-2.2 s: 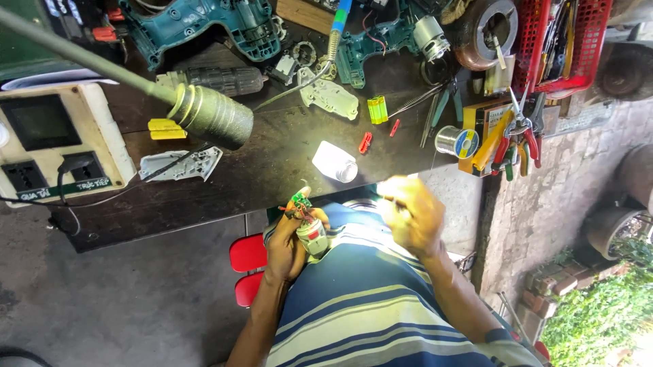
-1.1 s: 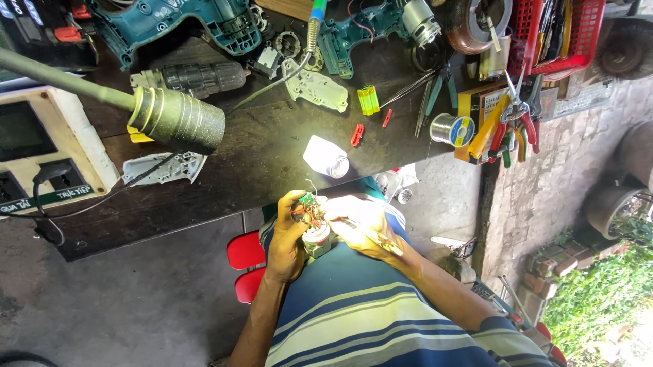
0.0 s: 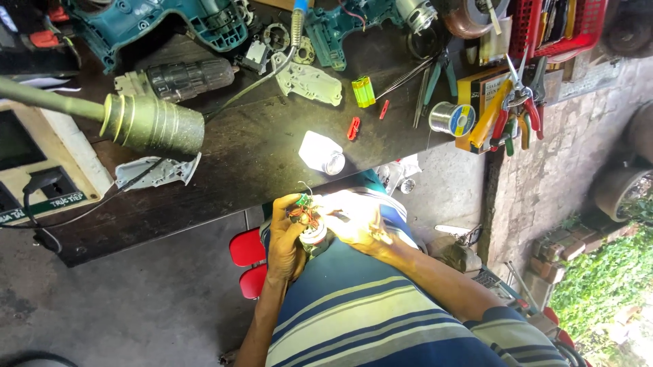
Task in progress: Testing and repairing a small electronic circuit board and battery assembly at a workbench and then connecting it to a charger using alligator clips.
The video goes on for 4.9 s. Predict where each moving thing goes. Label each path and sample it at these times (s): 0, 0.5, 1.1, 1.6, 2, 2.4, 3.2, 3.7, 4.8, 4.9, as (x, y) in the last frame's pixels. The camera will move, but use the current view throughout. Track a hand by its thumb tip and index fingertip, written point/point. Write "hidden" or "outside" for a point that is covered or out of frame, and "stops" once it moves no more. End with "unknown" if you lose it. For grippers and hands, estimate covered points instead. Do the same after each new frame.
thin wooden-handled brush: (365, 226) (360, 217) (357, 221) (352, 223) (352, 223) (351, 221) (363, 217) (360, 211) (354, 227) (361, 226)
left hand: (305, 219)/(297, 195) (307, 219)/(296, 197) (308, 221)/(296, 201) (305, 220)/(295, 202) (305, 219)/(294, 201) (301, 220)/(292, 203) (303, 218)/(296, 200) (305, 220)/(302, 196) (310, 220)/(311, 198) (310, 220)/(312, 199)
right hand: (323, 213)/(325, 213) (327, 217)/(327, 217) (322, 212)/(327, 217) (324, 210)/(327, 216) (328, 204)/(328, 213) (319, 210)/(325, 214) (330, 202)/(335, 209) (323, 207)/(329, 209) (330, 212)/(335, 217) (335, 209)/(340, 215)

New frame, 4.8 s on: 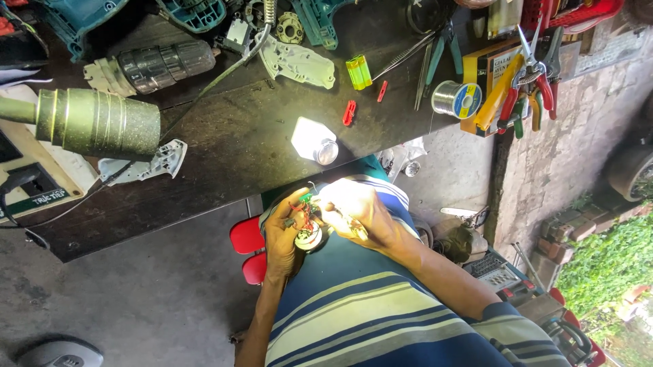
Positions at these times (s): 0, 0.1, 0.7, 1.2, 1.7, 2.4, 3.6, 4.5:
white motor assembly with green circuit board: (307, 228) (307, 230) (307, 232) (307, 231) (305, 231) (303, 235) (303, 230) (285, 226)
thin wooden-handled brush: (348, 221) (356, 220) (352, 224) (352, 232) (348, 225) (356, 230) (352, 229) (411, 185)
left hand: (303, 213)/(304, 191) (303, 214)/(305, 191) (305, 214)/(311, 194) (308, 212)/(312, 193) (300, 213)/(304, 195) (298, 215)/(305, 199) (296, 209)/(301, 191) (279, 207)/(285, 186)
right hand: (322, 206)/(328, 212) (327, 203)/(333, 210) (320, 210)/(327, 216) (317, 210)/(323, 221) (328, 209)/(334, 213) (336, 198)/(341, 206) (319, 206)/(326, 216) (368, 177)/(376, 172)

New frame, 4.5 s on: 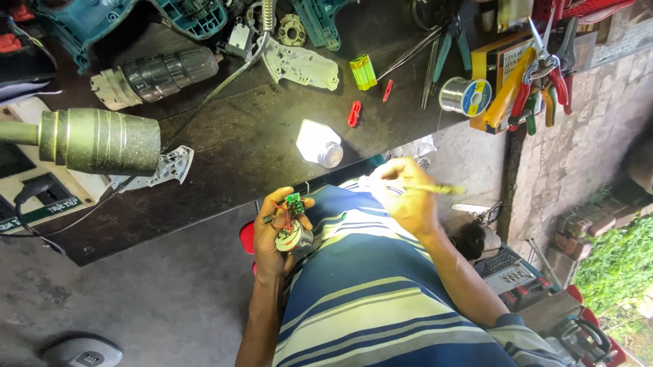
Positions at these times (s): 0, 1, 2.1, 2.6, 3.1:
white motor assembly with green circuit board: (292, 229) (253, 165) (229, 172) stops
thin wooden-handled brush: (418, 188) (410, 117) (407, 121) stops
left hand: (285, 212)/(290, 190) (241, 152)/(245, 145) unknown
right hand: (374, 180)/(381, 175) (419, 139)/(429, 125) (502, 160)/(511, 159) (611, 76)/(623, 76) outside

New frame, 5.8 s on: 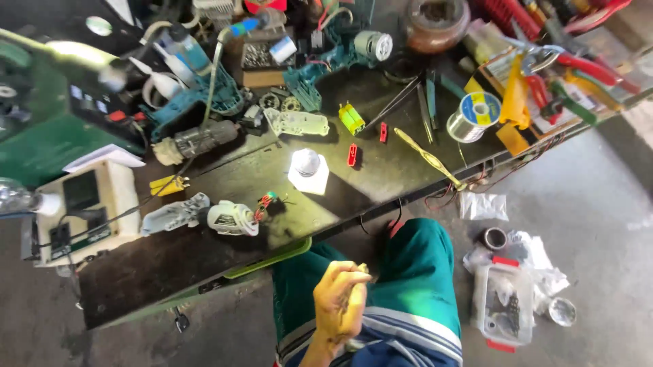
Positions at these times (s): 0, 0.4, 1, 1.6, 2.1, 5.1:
small white plastic bottle: (307, 171) (307, 171) (302, 183) (314, 177) (316, 175) outside
olive-brown rag: (347, 302) (319, 303) (311, 259) (311, 253) (301, 256) hidden
left hand: (359, 282)/(370, 281) (318, 279)/(323, 281) (313, 189)/(279, 173) (318, 190)/(302, 178) (314, 188)/(290, 174) unknown

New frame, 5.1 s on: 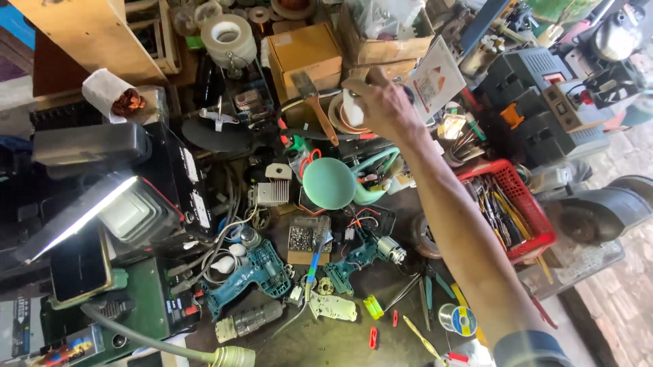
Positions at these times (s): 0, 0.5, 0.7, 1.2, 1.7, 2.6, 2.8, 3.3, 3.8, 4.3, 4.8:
olive-brown rag: hidden hidden hidden outside outside (456, 255) (457, 264) stops
right hand: (357, 100)/(341, 83) (359, 101)/(346, 84) (359, 112)/(359, 79) (443, 335)/(432, 328) outside (470, 252)/(463, 235) (460, 261)/(463, 252) (474, 337)/(477, 338) outside (379, 338)/(391, 327) (368, 308)/(380, 300)

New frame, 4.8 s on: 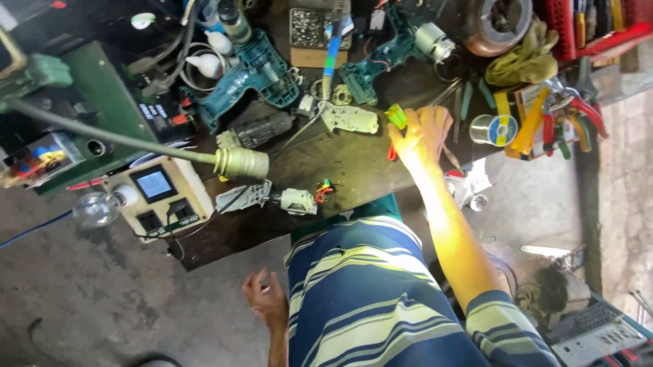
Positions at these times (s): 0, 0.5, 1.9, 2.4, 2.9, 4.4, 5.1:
yellow-green battery pack: (396, 117) (390, 185) (353, 244) (347, 248) (343, 248) (327, 266) (152, 343)
left hand: (273, 274)/(266, 271) (299, 252)/(296, 241) (359, 255)/(353, 235) (358, 260)/(351, 240) (354, 261)/(346, 238) (332, 281)/(318, 256) (179, 334)/(160, 324)
right hand: (390, 124)/(406, 115) (375, 197)/(382, 192) (353, 256)/(352, 243) (349, 260)/(352, 237) (345, 260)/(345, 241) (336, 274)/(327, 257) (237, 299)/(238, 276)

